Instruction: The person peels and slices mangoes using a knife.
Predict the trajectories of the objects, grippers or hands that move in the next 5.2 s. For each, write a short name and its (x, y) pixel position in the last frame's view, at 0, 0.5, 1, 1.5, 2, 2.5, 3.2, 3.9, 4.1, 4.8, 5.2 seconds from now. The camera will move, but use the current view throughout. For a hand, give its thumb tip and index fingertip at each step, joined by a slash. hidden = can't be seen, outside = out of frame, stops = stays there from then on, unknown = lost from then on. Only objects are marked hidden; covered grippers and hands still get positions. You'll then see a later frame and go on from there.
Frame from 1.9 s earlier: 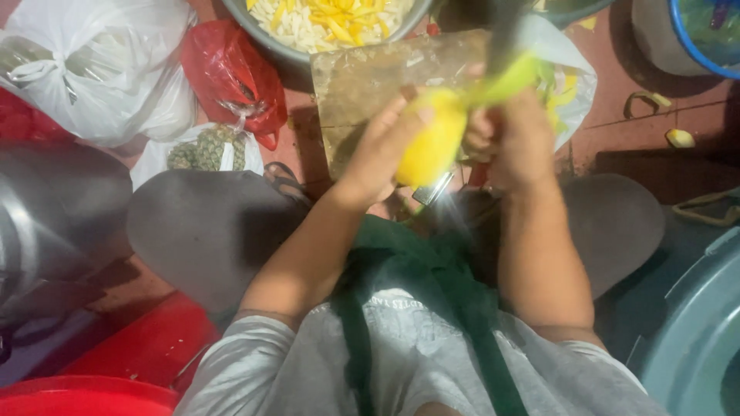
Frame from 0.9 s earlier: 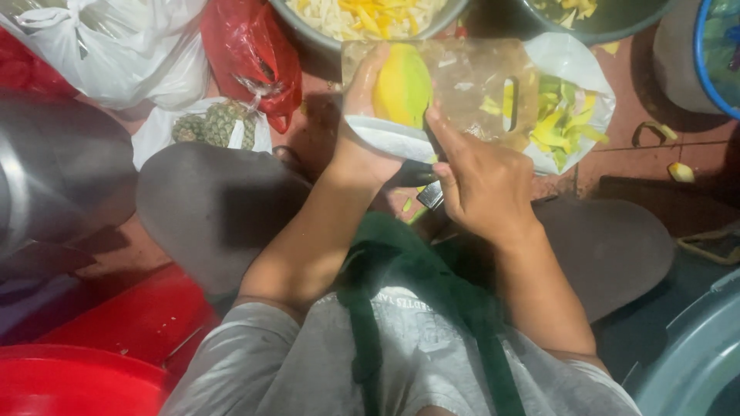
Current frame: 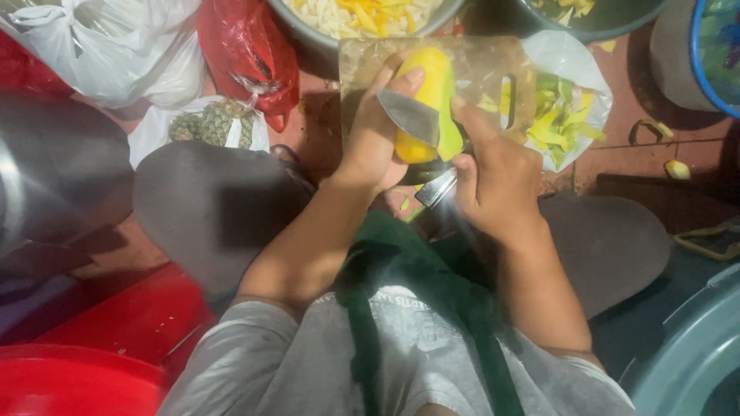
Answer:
yellow-green mango: (425, 102) (426, 104) (426, 116) (424, 122) (433, 116) (430, 128) (433, 154) (431, 167) (463, 181) (403, 89) (402, 86)
red-handled knife: (425, 125) (445, 127) (433, 123) (435, 106) (436, 97) (449, 103) (458, 119) (465, 128) (488, 83) (418, 145) (411, 141)
left hand: (413, 75)/(427, 52) (409, 74)/(424, 53) (416, 90)/(421, 65) (411, 95)/(420, 69) (429, 124)/(426, 79) (437, 135)/(438, 92) (433, 182)/(448, 131) (421, 171)/(443, 143) (451, 187)/(473, 134) (371, 56)/(403, 59) (373, 48)/(401, 61)
right hand: (454, 149)/(462, 108) (476, 141)/(479, 94) (453, 147)/(462, 107) (463, 132)/(467, 93) (466, 138)/(474, 100) (479, 136)/(491, 102) (494, 154)/(474, 117) (501, 151)/(471, 138) (511, 121)/(492, 104) (446, 157)/(451, 110) (436, 160)/(425, 113)

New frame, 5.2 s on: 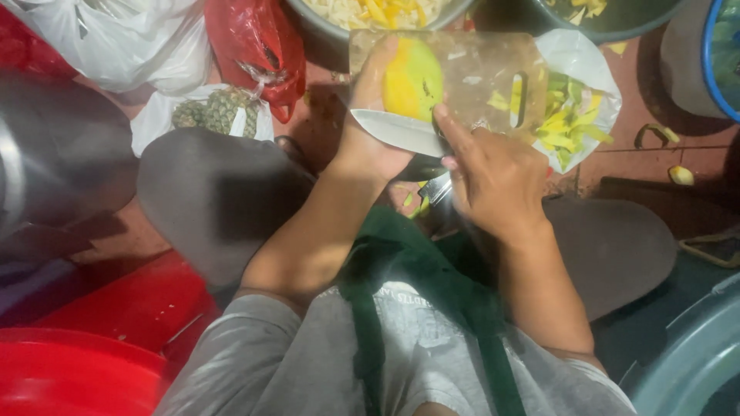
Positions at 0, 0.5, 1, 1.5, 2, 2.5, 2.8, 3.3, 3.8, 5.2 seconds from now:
yellow-green mango: (413, 81) (433, 87) (427, 90) (439, 111) (439, 117) (443, 131) (445, 137) (448, 123) (414, 91) (427, 101)
red-handled knife: (421, 138) (422, 131) (421, 122) (439, 116) (445, 106) (468, 103) (472, 99) (575, 55) (481, 110) (419, 128)
left hand: (385, 42)/(413, 56) (417, 59)/(434, 62) (407, 67)/(418, 43) (431, 101)/(435, 54) (428, 111)/(433, 59) (436, 128)/(441, 79) (441, 133)/(445, 79) (437, 111)/(444, 73) (389, 54)/(422, 65) (405, 66)/(426, 56)
right hand: (445, 158)/(436, 110) (450, 150)/(460, 117) (458, 149)/(462, 102) (467, 146)/(473, 110) (473, 133)/(486, 97) (498, 137)/(490, 91) (497, 129)/(491, 95) (578, 103)/(548, 94) (527, 132)/(519, 99) (450, 149)/(464, 115)

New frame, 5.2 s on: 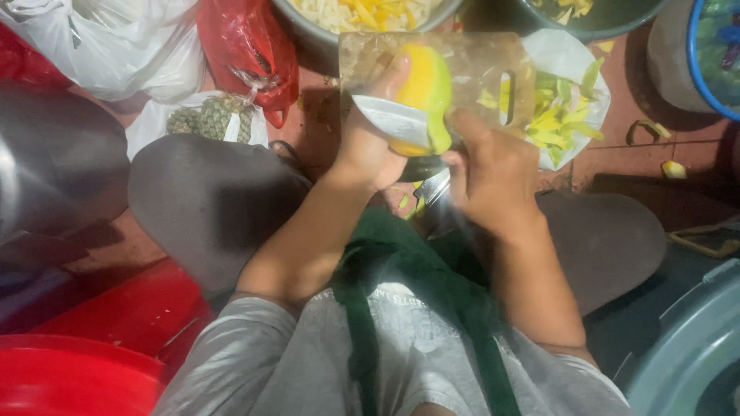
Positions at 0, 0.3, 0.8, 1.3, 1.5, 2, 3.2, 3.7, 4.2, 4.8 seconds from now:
yellow-green mango: (421, 98) (425, 101) (432, 117) (435, 113) (434, 115) (434, 135) (416, 90) (408, 95) (395, 86) (419, 94)
red-handled knife: (414, 125) (423, 118) (442, 116) (435, 104) (441, 112) (461, 96) (429, 127) (460, 103) (409, 150) (407, 141)
left hand: (398, 63)/(419, 53) (408, 71)/(424, 47) (427, 96)/(442, 62) (410, 99)/(425, 94) (422, 95)/(437, 68) (437, 119)/(439, 112) (385, 59)/(410, 37) (385, 59)/(417, 62) (366, 43)/(402, 54) (397, 53)/(422, 59)
right hand: (445, 146)/(458, 111) (457, 143)/(466, 103) (468, 139)/(481, 96) (465, 134)/(481, 96) (471, 136)/(490, 85) (482, 130)/(485, 90) (444, 148)/(448, 97) (482, 130)/(490, 91) (424, 161)/(423, 115) (433, 157)/(443, 135)

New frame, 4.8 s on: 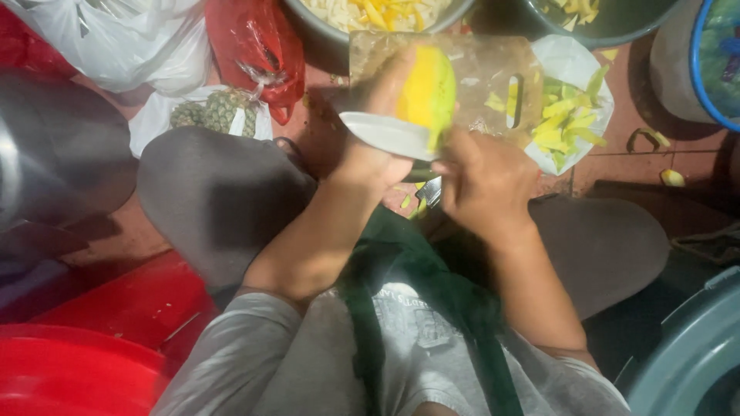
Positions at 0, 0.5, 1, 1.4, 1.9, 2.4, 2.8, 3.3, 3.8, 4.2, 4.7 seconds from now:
yellow-green mango: (424, 95) (427, 98) (439, 124) (439, 122) (437, 120) (432, 121) (427, 126) (432, 131) (430, 135) (415, 105) (403, 86)
red-handled knife: (412, 141) (422, 126) (454, 99) (461, 88) (450, 96) (458, 93) (457, 86) (464, 62) (456, 68) (579, 97) (417, 142)
left hand: (404, 54)/(428, 60) (406, 61)/(427, 43) (440, 103)/(444, 70) (436, 99)/(441, 68) (444, 112)/(439, 88) (442, 110)/(442, 84) (440, 112)/(438, 85) (450, 119)/(449, 87) (448, 115)/(448, 94) (396, 62)/(428, 64) (379, 45)/(411, 64)
right hand: (438, 157)/(448, 135) (453, 148)/(464, 99) (475, 129)/(484, 100) (481, 120)/(483, 89) (472, 128)/(483, 82) (480, 131)/(476, 92) (476, 127)/(470, 99) (483, 113)/(476, 112) (476, 110)/(469, 106) (596, 79)/(575, 70) (441, 155)/(444, 103)

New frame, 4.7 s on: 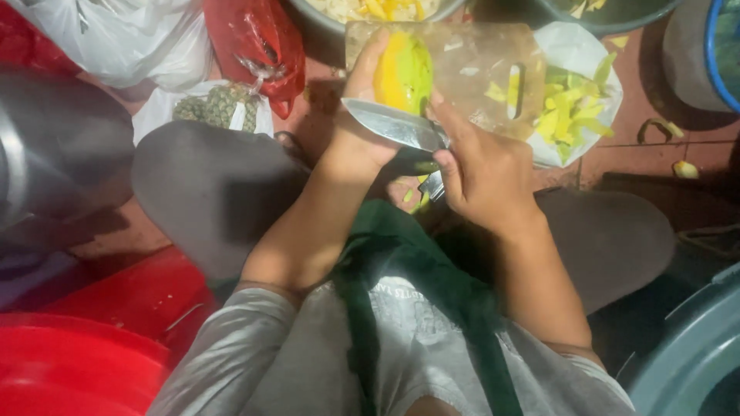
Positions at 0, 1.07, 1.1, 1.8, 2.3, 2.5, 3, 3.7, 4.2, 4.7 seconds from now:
yellow-green mango: (404, 76) (419, 93) (419, 92) (429, 104) (430, 117) (444, 131) (418, 92) (402, 73) (422, 90) (429, 103)
red-handled knife: (417, 133) (407, 115) (407, 112) (437, 87) (454, 81) (479, 77) (582, 93) (419, 133) (424, 123) (437, 99)
left hand: (379, 34)/(411, 53) (405, 52)/(414, 35) (407, 53)/(415, 35) (425, 81)/(430, 46) (431, 90)/(438, 66) (449, 108)/(456, 86) (394, 54)/(421, 44) (373, 39)/(410, 46) (402, 58)/(429, 34) (416, 75)/(434, 38)
right hand: (441, 146)/(444, 93) (441, 141)/(447, 102) (443, 139)/(449, 103) (464, 123)/(475, 88) (478, 118)/(479, 83) (487, 109)/(482, 84) (602, 86)/(563, 80) (435, 146)/(436, 101) (450, 143)/(457, 103) (464, 131)/(473, 97)

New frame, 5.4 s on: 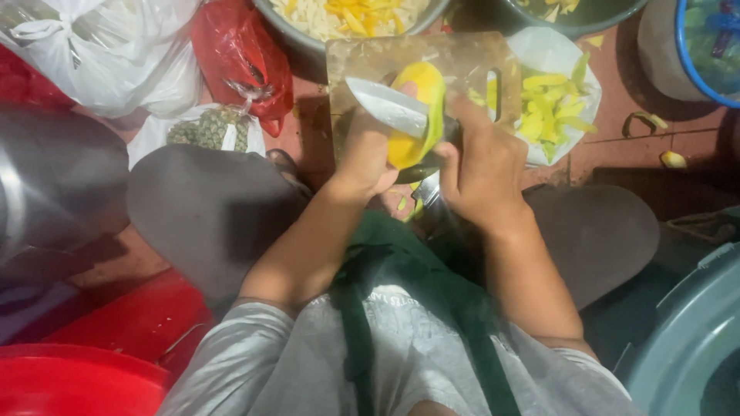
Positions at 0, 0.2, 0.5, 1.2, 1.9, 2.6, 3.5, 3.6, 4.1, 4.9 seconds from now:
yellow-green mango: (415, 113) (421, 120) (414, 122) (401, 109) (387, 90) (402, 110) (419, 130) (417, 135) (443, 159) (405, 104)
red-handled knife: (412, 118) (424, 119) (426, 108) (566, 91) (397, 147) (408, 125) (431, 120) (432, 126) (475, 113) (403, 131)
left hand: (405, 94)/(414, 82) (409, 111)/(417, 84) (404, 99)/(420, 78) (375, 72)/(418, 86) (357, 62)/(391, 66) (381, 76)/(413, 73) (416, 132)/(427, 91) (423, 138)/(431, 100) (455, 164)/(465, 133) (386, 73)/(398, 64)
right hand: (442, 139)/(451, 105) (441, 139)/(456, 92) (455, 132)/(459, 86) (585, 91)/(555, 78) (409, 161)/(414, 110) (429, 145)/(444, 100) (454, 142)/(471, 104) (458, 144)/(467, 91) (488, 122)/(475, 96) (421, 150)/(427, 98)

